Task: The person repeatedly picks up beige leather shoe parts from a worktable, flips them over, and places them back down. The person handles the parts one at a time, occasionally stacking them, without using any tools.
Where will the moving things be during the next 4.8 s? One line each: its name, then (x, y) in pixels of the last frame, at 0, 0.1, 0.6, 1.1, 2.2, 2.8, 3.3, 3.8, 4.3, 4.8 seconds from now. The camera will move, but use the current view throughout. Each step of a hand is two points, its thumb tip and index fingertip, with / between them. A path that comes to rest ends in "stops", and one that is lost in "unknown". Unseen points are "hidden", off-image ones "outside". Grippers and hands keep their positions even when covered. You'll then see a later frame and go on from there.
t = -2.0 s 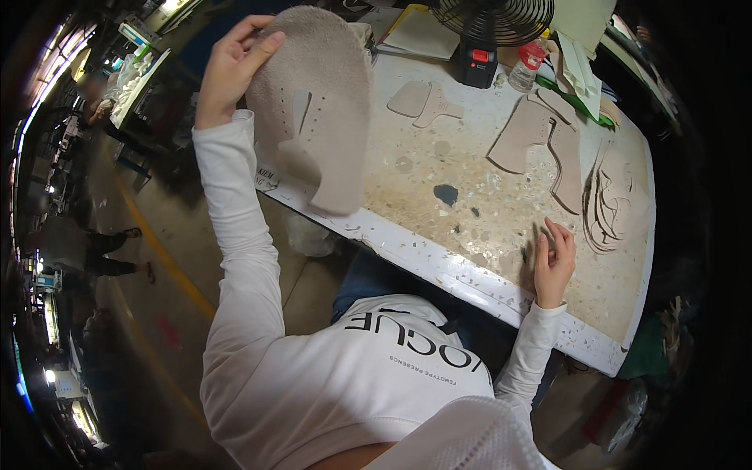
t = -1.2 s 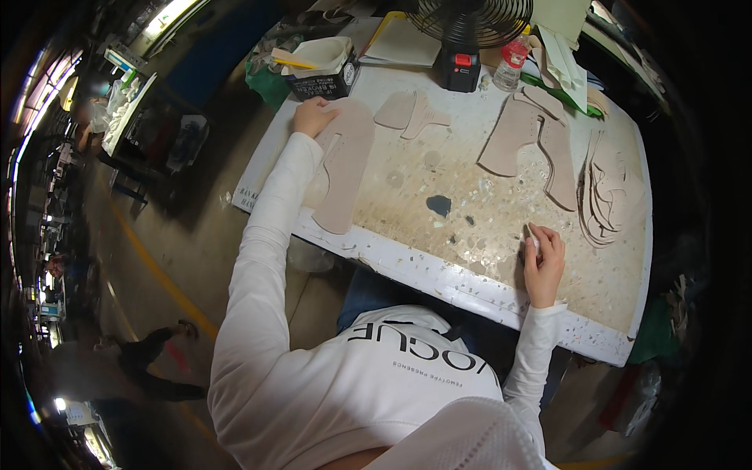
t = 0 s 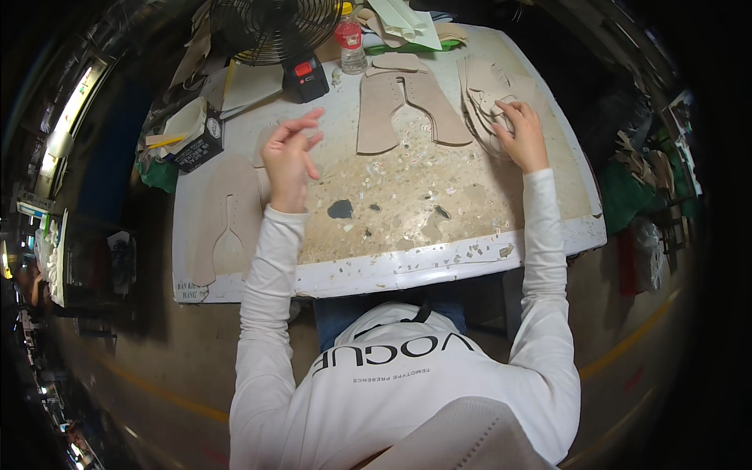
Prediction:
large beige leather shoe upper: hidden hidden (497, 88) (508, 48) (468, 176) (411, 174) (402, 196) (369, 204) (361, 197) (457, 153)
large beige leather shoe upper: hidden hidden hidden (509, 55) (466, 180) (410, 179) (404, 204) (367, 210) (353, 208) (346, 199)
left hand: (303, 136)/(313, 125) (329, 142)/(338, 141) (336, 149)/(345, 128) (349, 144)/(372, 160) (376, 183)/(388, 181) (402, 162)/(421, 169) (337, 152)/(368, 144) (354, 159)/(356, 151) (342, 163)/(343, 162) (337, 152)/(340, 146)
right hand: (497, 126)/(498, 103) (494, 126)/(492, 91) (498, 110)/(494, 93) (535, 37)/(537, 24) (510, 159)/(515, 155) (410, 223)/(404, 200) (450, 169)/(428, 132) (391, 170)/(385, 153) (401, 160)/(406, 154) (558, 126)/(550, 88)

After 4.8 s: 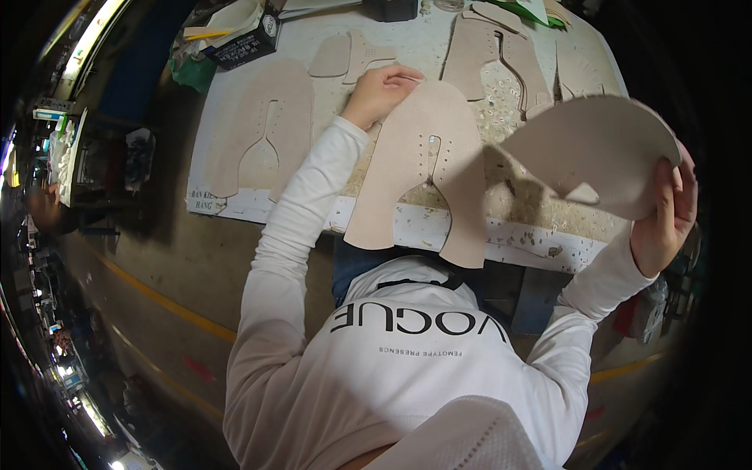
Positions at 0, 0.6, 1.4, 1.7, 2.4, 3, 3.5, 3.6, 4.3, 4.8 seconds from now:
large beige leather shoe upper: (593, 155) (471, 153) (481, 176) stops
large beige leather shoe upper: (430, 141) (407, 171) stops
T-shaped perforated leather piece: hidden hidden (552, 129) (550, 121) (477, 118) (466, 127) (447, 88) (445, 86) (448, 116) (452, 120)
T-shaped perforated leather piece: hidden hidden (550, 126) (548, 118) (480, 115) (471, 126) (515, 98) (532, 99) (455, 115) (457, 119)
small beige leather shoe tongue: hidden hidden (545, 123) (549, 112) (485, 143) stops
left hand: (412, 84)/(416, 78) (403, 83)/(405, 78) (422, 87)/(426, 88) (421, 87)/(425, 88) (419, 81)/(424, 83) (444, 152)/(437, 130) (422, 84)/(424, 80) (419, 82)/(422, 77) (416, 87)/(437, 95) (442, 114)/(446, 98)
right hand: (666, 175)/(673, 138) (495, 133)/(487, 112) (532, 144)/(550, 117) (539, 137)/(541, 110) (497, 136)/(472, 89) (478, 127)/(485, 111) (542, 95)/(542, 80) (552, 94)/(553, 78) (477, 115)/(477, 111) (481, 114)/(482, 108)

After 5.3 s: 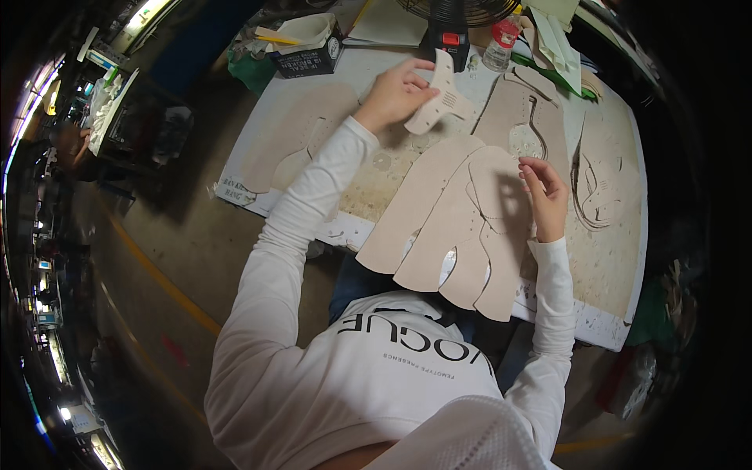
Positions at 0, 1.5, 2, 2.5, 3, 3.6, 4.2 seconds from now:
large beige leather shoe upper: (482, 217) (482, 217) (482, 217) (482, 217) (482, 217) (482, 217) (504, 201)
T-shaped perforated leather piece: (444, 100) (413, 94) stops
T-shaped perforated leather piece: (448, 100) (415, 93) stops
small beige leather shoe tongue: (496, 188) (507, 201) (472, 146) (493, 173) (402, 80) (382, 92) (380, 91)
small beige leather shoe tongue: (501, 206) (508, 215) (502, 176) (494, 171) (405, 78) (383, 91) (381, 90)
left hand: (435, 94)/(431, 72) (484, 199)/(490, 187) (468, 126)/(473, 127) (484, 161)/(493, 156) (398, 75)/(395, 59) (369, 85)/(361, 84) (492, 136)/(492, 132)
right hand: (525, 168)/(522, 160) (529, 234)/(528, 209) (515, 201)/(513, 180) (508, 165)/(508, 151) (532, 165)/(528, 152) (539, 162)/(534, 151) (513, 168)/(514, 162)

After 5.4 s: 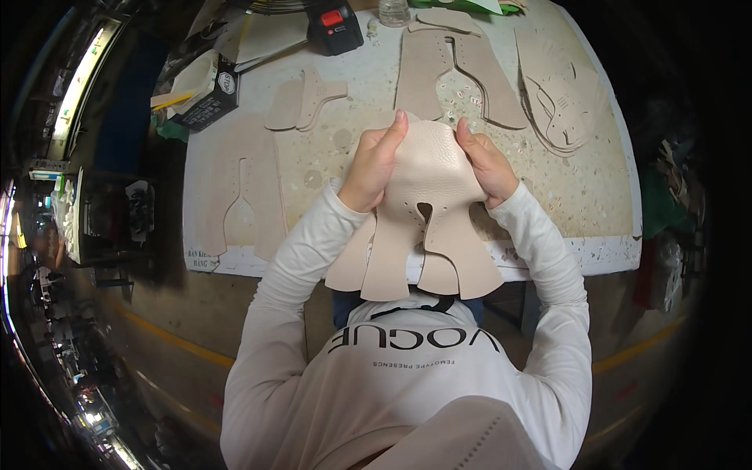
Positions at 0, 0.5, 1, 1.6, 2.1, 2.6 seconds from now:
large beige leather shoe upper: (428, 194) (384, 245) (327, 268) (345, 248) (366, 249) (389, 231)
left hand: (399, 114)/(429, 135) (412, 110)/(410, 131) (380, 98)/(369, 114) (349, 87)/(346, 104) (348, 87)/(345, 103) (403, 110)/(407, 117)
right hand: (458, 119)/(427, 151) (414, 136)/(415, 139) (377, 135)/(389, 145) (400, 198)/(399, 187) (437, 285)/(441, 285) (495, 310)/(483, 316)

